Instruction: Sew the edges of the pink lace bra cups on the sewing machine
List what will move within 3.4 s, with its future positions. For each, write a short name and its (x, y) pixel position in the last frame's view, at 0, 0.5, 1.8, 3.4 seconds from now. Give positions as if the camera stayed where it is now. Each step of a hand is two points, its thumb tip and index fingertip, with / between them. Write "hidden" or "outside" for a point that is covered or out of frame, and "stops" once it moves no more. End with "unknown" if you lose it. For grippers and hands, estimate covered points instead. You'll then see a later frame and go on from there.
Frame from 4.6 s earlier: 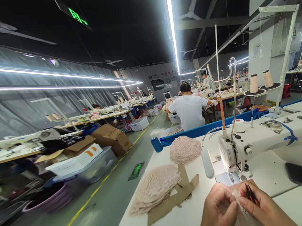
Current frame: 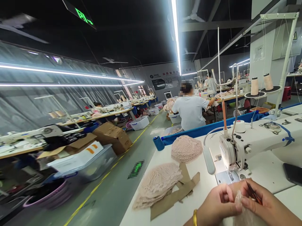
pink lace bra cup: (243, 212) (242, 214) outside (245, 221)
orange-handled thread snips: (253, 195) (256, 197) (261, 202) (261, 197)
left hand: (244, 214)/(231, 203) (249, 218)/(233, 207) (255, 225)/(240, 213) (244, 214)/(240, 210)
right hand: (240, 196)/(241, 202) (241, 201)/(246, 205) (247, 211)/(251, 214) (247, 194)/(249, 207)

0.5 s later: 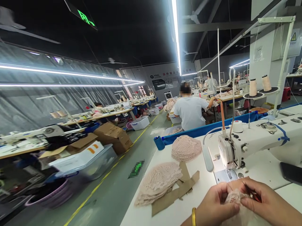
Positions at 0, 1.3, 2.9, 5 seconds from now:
pink lace bra cup: (239, 210) (247, 222) (241, 216) (239, 210)
orange-handled thread snips: (253, 195) (258, 200) (258, 195) (266, 176)
left hand: (245, 213)/(230, 203) (250, 219)/(237, 209) (240, 210)/(237, 206) (241, 209)/(231, 209)
right hand: (238, 198)/(243, 202) (243, 207)/(248, 210) (243, 191)/(246, 204) (239, 197)/(246, 206)

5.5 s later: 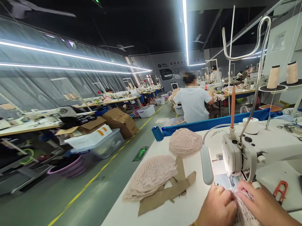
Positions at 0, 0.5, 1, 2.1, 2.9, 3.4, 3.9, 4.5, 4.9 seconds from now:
pink lace bra cup: (243, 210) (239, 209) (241, 210) (241, 205) (240, 204) (239, 199) (239, 197) (237, 194) (234, 190)
left hand: (235, 205)/(238, 211) (229, 195)/(229, 201) (234, 205)/(231, 211) (235, 202)/(232, 203) (236, 202)/(233, 200) (239, 211)/(233, 207) (232, 201)/(232, 198) (233, 202)/(233, 199) (239, 214)/(234, 209)
right hand: (239, 192)/(239, 198) (240, 194)/(240, 201) (245, 203)/(241, 205) (245, 196)/(238, 196) (247, 193)/(235, 186) (250, 203)/(242, 206) (255, 198)/(237, 194) (254, 197)/(241, 196) (251, 202)/(245, 209)

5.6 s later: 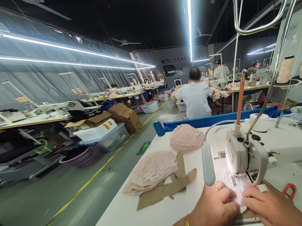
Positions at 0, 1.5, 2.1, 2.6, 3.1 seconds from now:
pink lace bra cup: (235, 186) (235, 185) (233, 179) (231, 175) (230, 172)
left hand: (238, 209)/(235, 208) (238, 209)/(236, 209) (235, 199)/(234, 199) (233, 192)/(232, 196) (232, 187)/(231, 192)
right hand: (257, 203)/(248, 211) (255, 204)/(252, 214) (257, 198)/(245, 199) (256, 192)/(239, 190) (256, 190)/(238, 184)

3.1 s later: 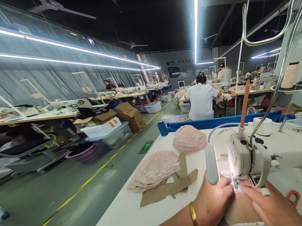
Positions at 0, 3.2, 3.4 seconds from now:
pink lace bra cup: (232, 175) (245, 205) (244, 205)
left hand: (233, 190)/(232, 194) (237, 208)/(235, 206) (238, 206)/(235, 204)
right hand: (259, 194)/(240, 188) (260, 200)/(242, 197) (260, 200)/(242, 195)

